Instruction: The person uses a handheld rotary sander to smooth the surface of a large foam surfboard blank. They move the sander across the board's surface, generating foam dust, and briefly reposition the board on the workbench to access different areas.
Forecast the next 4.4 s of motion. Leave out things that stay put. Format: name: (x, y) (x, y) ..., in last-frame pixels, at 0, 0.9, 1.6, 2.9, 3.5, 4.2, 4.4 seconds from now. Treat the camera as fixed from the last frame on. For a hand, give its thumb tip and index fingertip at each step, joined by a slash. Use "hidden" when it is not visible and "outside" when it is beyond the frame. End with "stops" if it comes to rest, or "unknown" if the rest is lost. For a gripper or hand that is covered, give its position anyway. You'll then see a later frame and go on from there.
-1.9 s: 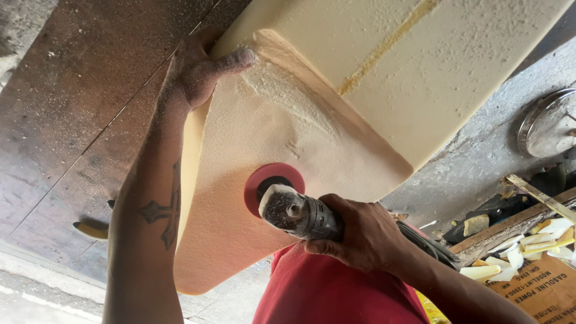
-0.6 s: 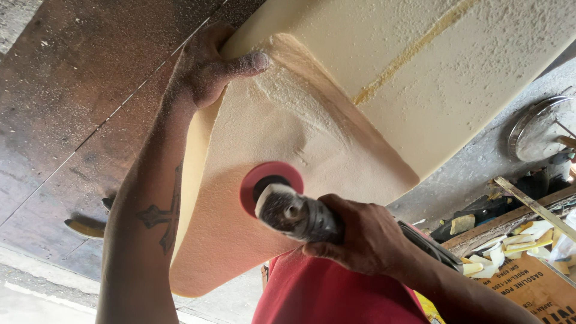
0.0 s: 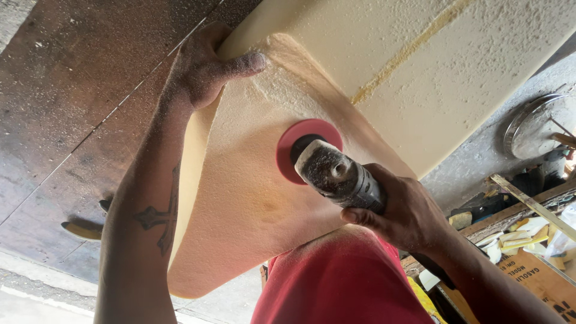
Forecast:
handheld rotary sander with red disc: (364, 191) (352, 194) (312, 214) (322, 236) (370, 190) (347, 214) (368, 192)
large cream foam blank: (344, 110) (343, 112) (337, 111) (330, 107) (328, 104) (324, 105) (323, 99)
left hand: (265, 66)/(244, 47) (223, 22)/(233, 50) (221, 23)/(237, 37) (220, 13)/(235, 40) (220, 11)/(234, 36) (222, 1)/(235, 32) (228, 1)/(231, 21)
right hand: (345, 218)/(355, 183) (332, 220)/(343, 186) (295, 245)/(303, 202) (308, 264)/(316, 223) (349, 216)/(358, 186) (331, 239)/(338, 201) (350, 215)/(360, 186)

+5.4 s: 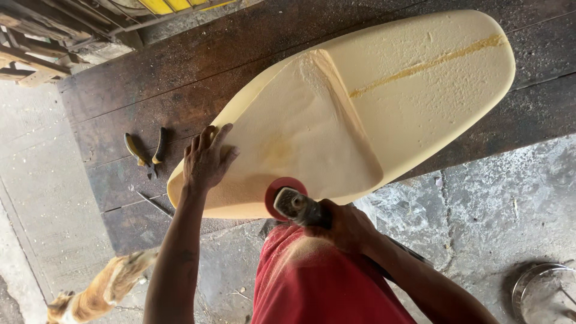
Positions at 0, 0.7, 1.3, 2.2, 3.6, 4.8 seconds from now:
handheld rotary sander with red disc: (319, 215) (290, 227) (367, 225) (348, 192) (353, 181) (305, 188)
left hand: (239, 147)/(227, 124) (240, 145)/(233, 121) (235, 144)/(230, 123) (230, 138)/(226, 120) (226, 139)/(221, 126) (221, 140)/(220, 131)
right hand: (307, 232)/(318, 211) (275, 242)/(293, 228) (349, 232)/(358, 228) (333, 199)/(346, 196) (335, 193)/(350, 188) (292, 198)/(309, 190)

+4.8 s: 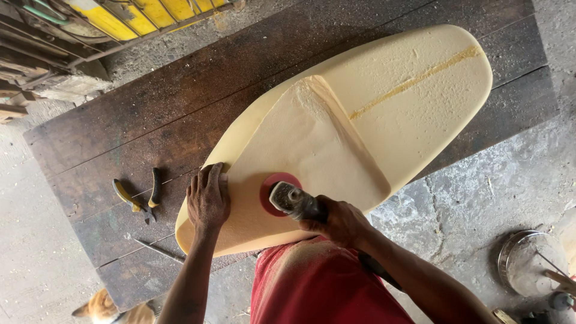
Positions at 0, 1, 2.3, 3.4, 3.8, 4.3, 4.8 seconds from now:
handheld rotary sander with red disc: (315, 211) (313, 202) (313, 186) (339, 152) (323, 166) (324, 158) (340, 143)
left hand: (222, 174)/(218, 164) (219, 179)/(218, 169) (220, 178)/(219, 169) (221, 183)/(222, 173) stops
right hand: (305, 224)/(318, 211) (303, 214)/(314, 202) (299, 199)/(313, 190) (324, 160)/(334, 158) (310, 176)/(318, 170) (307, 168)/(321, 167) (323, 153)/(335, 155)

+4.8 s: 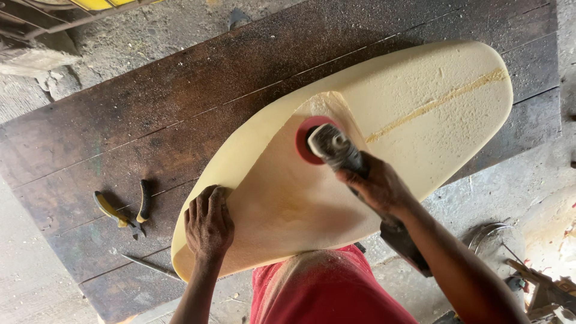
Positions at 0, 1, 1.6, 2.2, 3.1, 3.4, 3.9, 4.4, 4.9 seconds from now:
handheld rotary sander with red disc: (352, 164) (383, 168) (443, 225) (453, 243) (431, 258) (429, 261) (413, 238) (352, 231) (347, 223)
large cream foam blank: (349, 155) (348, 153) (339, 144) (331, 134) (346, 143) (341, 141) (336, 142) (332, 151) (331, 153)
left hand: (221, 201)/(221, 190) (221, 200)/(219, 191) (251, 259)/(253, 252) (237, 238)/(240, 239) (238, 195)/(200, 165) (224, 198)/(175, 169) (232, 238)/(187, 228) (253, 178)/(226, 156) (250, 177)/(222, 155)
right hand: (336, 178)/(343, 174) (373, 176)/(374, 171) (427, 228)/(429, 223) (437, 244)/(439, 236) (417, 262)/(422, 252) (416, 263)/(417, 255) (407, 252)/(403, 236) (342, 244)/(349, 227) (337, 238)/(346, 222)

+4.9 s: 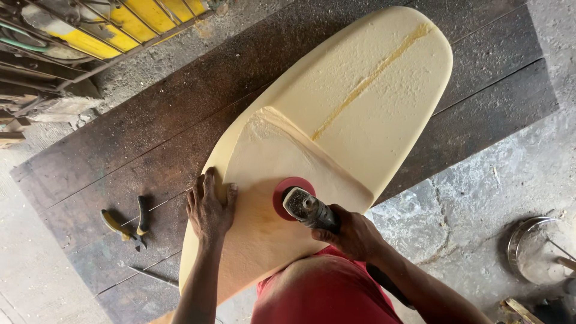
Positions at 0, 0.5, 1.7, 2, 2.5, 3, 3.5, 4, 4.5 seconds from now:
handheld rotary sander with red disc: (325, 220) (341, 206) (352, 211) (350, 216) (330, 211) (345, 203) (328, 205) (341, 197) (320, 207)
right hand: (313, 234)/(327, 219) (329, 221)/(342, 205) (340, 226)/(351, 209) (339, 229)/(348, 215) (320, 226)/(330, 213) (329, 219)/(339, 205) (315, 220)/(327, 207) (326, 213)/(339, 198) (308, 222)/(321, 209)

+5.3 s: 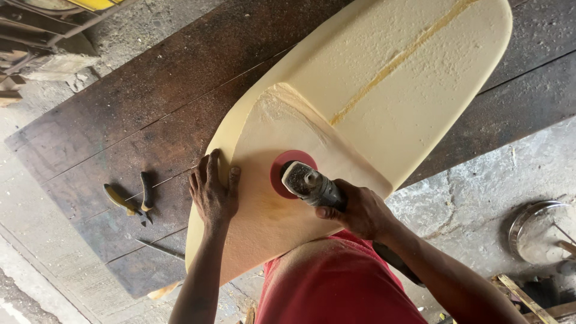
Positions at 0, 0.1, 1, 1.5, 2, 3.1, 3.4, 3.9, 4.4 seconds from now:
handheld rotary sander with red disc: (329, 196) (327, 196) (337, 185) (341, 174) (337, 175) (331, 174) (316, 174) (340, 159) (312, 171)
right hand: (318, 212)/(331, 196) (314, 212)/(329, 196) (324, 200)/(336, 188) (324, 189)/(341, 175) (323, 192)/(338, 179) (317, 189)/(331, 177) (303, 192)/(320, 178) (321, 177)/(340, 157) (298, 187)/(315, 171)

